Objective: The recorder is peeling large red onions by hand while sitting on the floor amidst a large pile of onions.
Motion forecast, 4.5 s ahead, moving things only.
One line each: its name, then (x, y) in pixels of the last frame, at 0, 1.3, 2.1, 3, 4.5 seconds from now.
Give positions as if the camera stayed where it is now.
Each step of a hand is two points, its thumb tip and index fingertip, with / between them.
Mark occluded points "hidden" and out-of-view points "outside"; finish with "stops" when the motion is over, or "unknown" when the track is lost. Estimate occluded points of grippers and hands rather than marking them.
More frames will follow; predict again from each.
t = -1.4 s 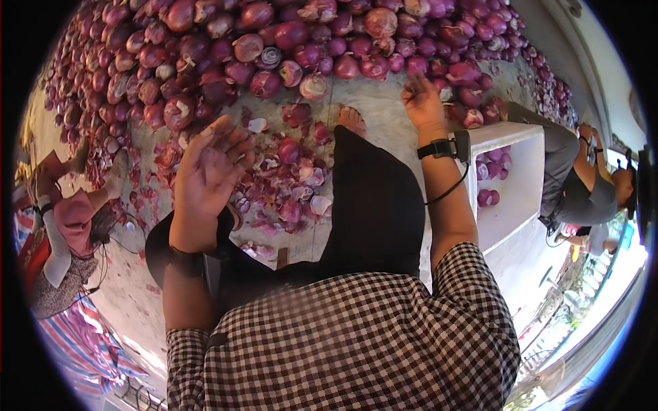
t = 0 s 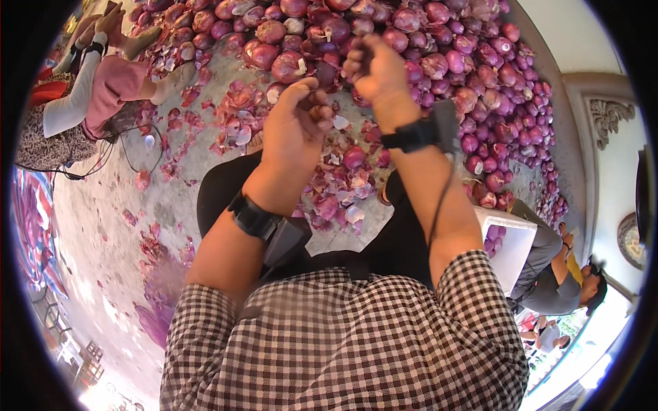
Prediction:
large red onion with a dry pale stem: (289, 67) (297, 100) (369, 120) (341, 111) (348, 134)
left hand: (301, 86)/(311, 81) (263, 89)/(271, 81) (378, 107)/(371, 84) (312, 76)/(360, 72) (338, 89)/(374, 94)
right hand: (365, 35)/(361, 34) (312, 80)/(306, 79) (412, 107)/(415, 84) (418, 85)/(422, 64) (433, 83)/(412, 76)

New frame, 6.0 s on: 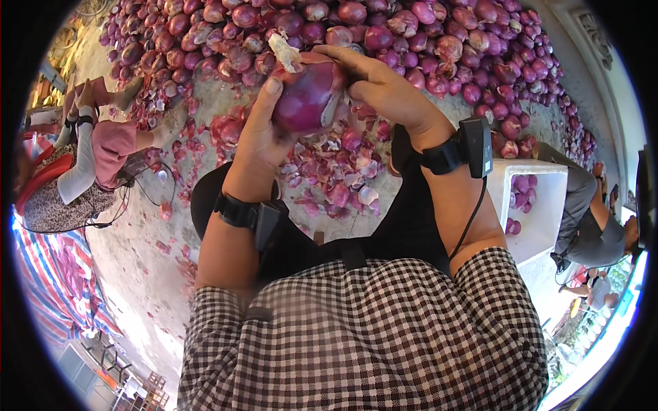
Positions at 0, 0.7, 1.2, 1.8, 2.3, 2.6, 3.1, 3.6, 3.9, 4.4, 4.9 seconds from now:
large red onion with a dry pale stem: (306, 96) (302, 91) (314, 106) (323, 105) (304, 91) (311, 92) (312, 99) (310, 98) stops
left hand: (271, 79)/(295, 72) (273, 78)/(288, 67) (290, 84)/(307, 75) (300, 94)/(313, 74) (257, 82)/(284, 68) (280, 87)/(289, 63) (302, 95)/(296, 63) (298, 100)/(291, 64) (294, 94)/(290, 64) (294, 91)/(291, 62) (287, 88)/(287, 64)
right hand: (351, 93)/(318, 51) (337, 84)/(319, 46) (328, 86)/(315, 62) (346, 51)/(335, 45) (385, 38)/(380, 24) (336, 79)/(324, 52) (344, 93)/(330, 64) (340, 88)/(324, 61) (346, 88)/(323, 57) (343, 88)/(322, 54) (345, 89)/(319, 59)

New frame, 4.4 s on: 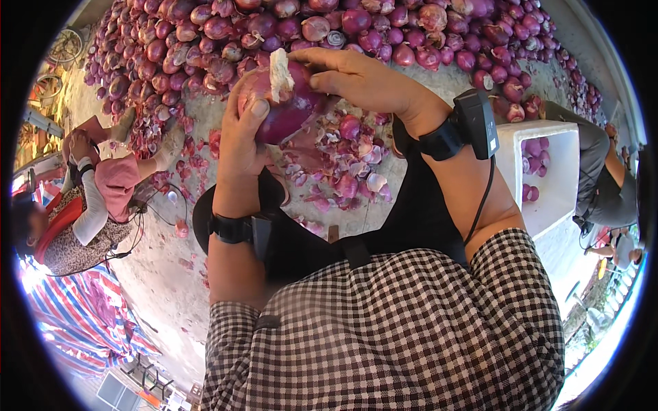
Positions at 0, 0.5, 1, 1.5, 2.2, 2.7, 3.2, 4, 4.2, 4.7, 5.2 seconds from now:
left hand: (262, 100)/(259, 68) (255, 98)/(256, 71) (250, 97)/(261, 74) (252, 97)/(254, 73) (263, 102)/(255, 72) (248, 98)/(249, 69) (251, 93)/(255, 67) (225, 109)/(245, 81) (243, 108)/(247, 73) (251, 108)/(253, 70) (267, 110)/(259, 72)
right hand: (314, 84)/(287, 53) (318, 84)/(285, 59) (322, 80)/(289, 56) (307, 88)/(292, 58) (313, 85)/(293, 63) (299, 85)/(299, 72) (304, 77)/(312, 68) (327, 45)/(319, 41) (305, 80)/(294, 67) (314, 82)/(295, 65) (319, 94)/(296, 72)

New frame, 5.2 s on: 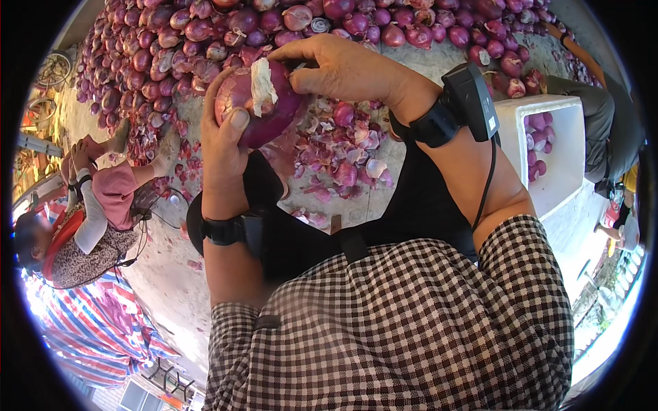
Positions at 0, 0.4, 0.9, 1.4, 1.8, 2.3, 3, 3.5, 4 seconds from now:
large red onion with a dry pale stem: (259, 103) (257, 99) (244, 96) (230, 87) (253, 83) (255, 92) stops
left hand: (238, 107)/(233, 68) (222, 108)/(230, 67) (185, 109)/(211, 76) (184, 114)/(205, 76) (235, 100)/(224, 68) (254, 108)/(230, 68) (261, 101)/(229, 66) (243, 95)/(224, 70) (244, 92)/(229, 70)
right hand: (294, 83)/(271, 63) (290, 62)/(269, 57) (301, 49)/(305, 45) (282, 71)/(271, 51) (282, 83)/(267, 36) (283, 84)/(267, 42) (280, 90)/(262, 43) (275, 88)/(264, 48) (279, 83)/(272, 56)

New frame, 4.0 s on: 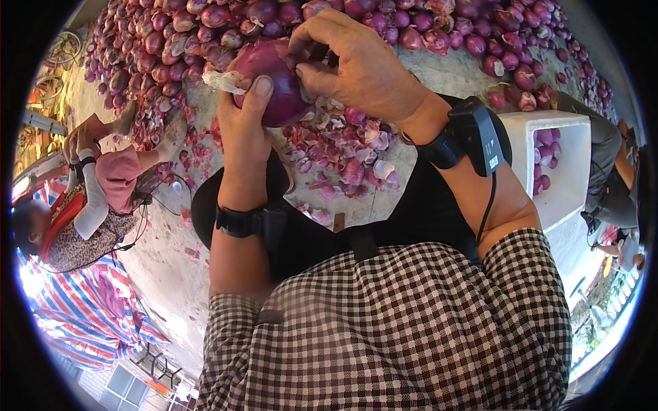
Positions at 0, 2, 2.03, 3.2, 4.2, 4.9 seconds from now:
large red onion with a dry pale stem: (273, 83) (266, 89) (266, 89) (252, 94) (247, 87) (272, 65)
left hand: (265, 81)/(250, 57) (269, 95)/(239, 58) (271, 97)/(240, 59) (212, 112)/(226, 69) (186, 96)/(225, 64) (208, 82)/(255, 57)
right hand: (305, 75)/(299, 47) (310, 55)/(308, 45) (305, 56)/(305, 46) (343, 66)/(341, 57) (340, 46)/(336, 34) (285, 108)/(274, 16)

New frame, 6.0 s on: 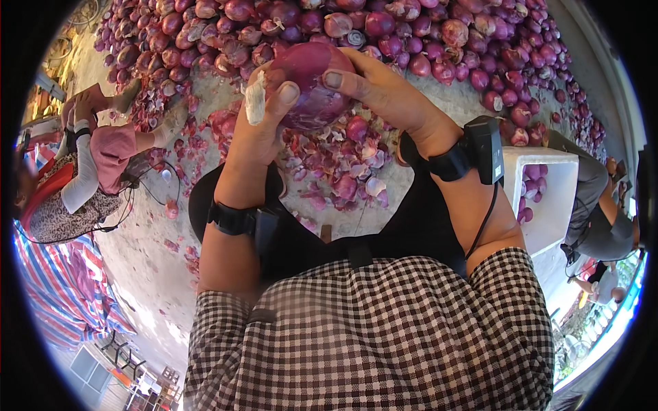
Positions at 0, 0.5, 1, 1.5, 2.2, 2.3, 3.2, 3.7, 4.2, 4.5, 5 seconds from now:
large red onion with a dry pale stem: (311, 86) (326, 106) (305, 90) (304, 91) (298, 84) (298, 83) (293, 98) (311, 102) (315, 105) (312, 102) (310, 98)
left hand: (286, 83)/(289, 59) (273, 102)/(307, 77) (299, 86)/(287, 65) (292, 79)/(301, 65) (288, 74)/(292, 60) (287, 72)/(293, 59) (241, 84)/(279, 68) (319, 107)/(295, 67) (317, 106)/(302, 70) (317, 101)/(300, 69) (310, 92)/(298, 66)
right hand: (329, 73)/(315, 62) (339, 106)/(317, 69) (330, 109)/(322, 48) (340, 89)/(324, 47) (330, 82)/(334, 54) (331, 79)/(336, 62) (373, 61)/(369, 43) (334, 110)/(325, 68) (346, 91)/(326, 63) (338, 111)/(320, 64) (331, 102)/(328, 63)

